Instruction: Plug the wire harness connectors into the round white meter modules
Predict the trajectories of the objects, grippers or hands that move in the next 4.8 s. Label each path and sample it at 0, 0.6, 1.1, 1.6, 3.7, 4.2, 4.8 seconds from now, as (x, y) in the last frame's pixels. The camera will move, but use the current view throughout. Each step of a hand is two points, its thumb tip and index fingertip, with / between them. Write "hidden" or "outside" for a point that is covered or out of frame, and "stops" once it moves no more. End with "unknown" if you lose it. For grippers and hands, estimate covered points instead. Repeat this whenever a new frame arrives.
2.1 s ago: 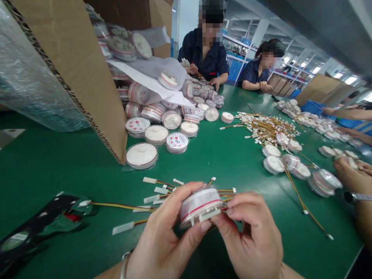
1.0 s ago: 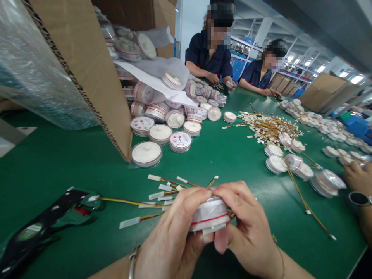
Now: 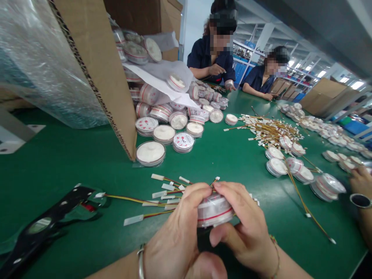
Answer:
round white meter module: (214, 210) (214, 197) (253, 146) stops
round white meter module: (183, 142) (183, 142) (183, 142) (211, 146) hidden hidden (208, 194)
yellow wire harness with white connectors: hidden hidden hidden hidden hidden (248, 178) (259, 193)
left hand: outside/(212, 192) (224, 235)/(211, 186) (207, 227)/(204, 200) (182, 171)/(172, 150) unknown
right hand: (212, 235)/(217, 190) (217, 212)/(216, 185) (211, 143)/(216, 131) (220, 140)/(202, 141) unknown

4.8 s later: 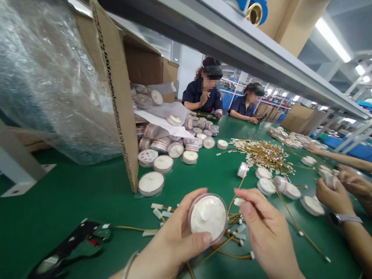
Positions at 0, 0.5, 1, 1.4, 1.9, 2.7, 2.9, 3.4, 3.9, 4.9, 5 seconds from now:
round white meter module: (208, 219) (197, 211) (200, 221) (201, 224) (198, 229) (201, 244) (201, 250) (200, 239) (204, 243) (260, 159) (263, 160)
yellow wire harness with white connectors: (244, 209) (221, 222) (223, 222) (225, 228) (224, 230) (229, 243) (229, 247) (226, 238) (237, 207) (245, 186) (241, 176)
left hand: (213, 232)/(204, 194) (210, 217)/(193, 191) (210, 223)/(198, 201) (211, 234)/(195, 209) (210, 236)/(191, 215) (211, 262)/(204, 227) (213, 268)/(204, 230) (209, 257)/(204, 224) outside/(207, 220) (203, 220)/(198, 207) (203, 220)/(198, 208)
right hand: (240, 205)/(234, 196) (216, 221)/(216, 221) (217, 224)/(216, 225) (217, 233)/(224, 238) (217, 236)/(224, 241) (222, 270)/(214, 215) (225, 274)/(214, 218) (222, 262)/(213, 214) (213, 268)/(210, 210) (260, 152)/(253, 157) (265, 151)/(259, 155)

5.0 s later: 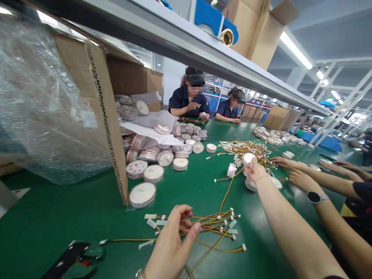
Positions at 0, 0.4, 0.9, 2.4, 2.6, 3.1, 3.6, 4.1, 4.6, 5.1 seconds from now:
round white meter module: (180, 164) (180, 164) (176, 164) (178, 269) (177, 269) (185, 253) (177, 252) (182, 251) (177, 248) (182, 242)
yellow wire harness with white connectors: hidden hidden hidden (210, 220) (216, 223) (212, 238) (211, 241) (202, 256) (198, 260) (200, 258)
left hand: (198, 222)/(193, 213) (197, 233)/(198, 222) unknown
right hand: (250, 153)/(245, 156) (228, 174)/(226, 171) (173, 170)/(182, 157) (209, 216)/(205, 223) (215, 224)/(211, 228) (212, 234)/(213, 253) (207, 252)/(206, 251) (202, 267)/(201, 261) (198, 277)/(194, 272) (197, 274)/outside

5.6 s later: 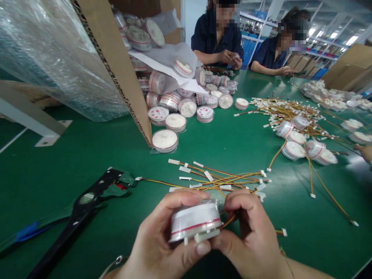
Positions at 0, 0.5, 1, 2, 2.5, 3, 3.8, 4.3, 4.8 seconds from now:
round white meter module: (195, 221) (197, 233) (198, 229) (208, 197) (267, 123) stops
round white meter module: (205, 114) (205, 114) (205, 114) (205, 114) (205, 114) (204, 125) (163, 175) (169, 181) (182, 191)
yellow wire harness with white connectors: (229, 222) (228, 232) (228, 230) hidden hidden (271, 150) stops
yellow wire harness with white connectors: hidden hidden hidden hidden hidden (212, 225) (200, 232) (221, 208) (267, 217)
left hand: (208, 244)/(199, 206) (208, 258)/(202, 214) (208, 257)/(203, 213) (212, 241)/(198, 189) unknown
right hand: (211, 241)/(224, 212) (217, 263)/(210, 208) (216, 254)/(207, 207) (223, 188)/(216, 172) (218, 109)/(222, 103) (201, 118)/(203, 123) (196, 236)/(193, 220) (249, 185)/(246, 187) (303, 226)/(302, 234)

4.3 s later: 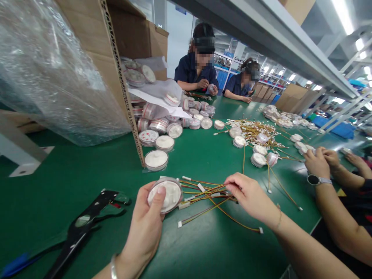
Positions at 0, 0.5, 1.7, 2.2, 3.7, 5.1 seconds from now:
round white meter module: (164, 196) (176, 203) hidden (198, 215) (198, 225) (201, 231)
yellow wire harness with white connectors: (209, 208) (244, 214) (216, 184) (218, 197) (215, 212) (212, 216)
left hand: (163, 188)/(162, 183) (179, 195)/(179, 189) unknown
right hand: (228, 189)/(227, 191) (267, 214)/(267, 222) (217, 187)/(213, 187) (213, 201)/(210, 199) (202, 225)/(212, 210) (205, 232)/(197, 208)

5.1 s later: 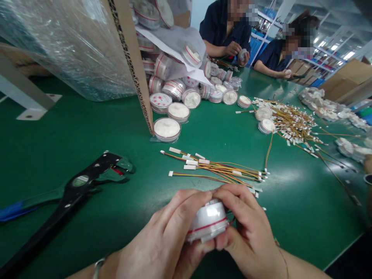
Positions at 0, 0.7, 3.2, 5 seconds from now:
round white meter module: (207, 221) (208, 219) (263, 175) hidden
left hand: (201, 241)/(210, 199) outside/(212, 198) unknown
right hand: (218, 242)/(208, 199) (206, 256)/(209, 194) (278, 169)/(262, 162) unknown

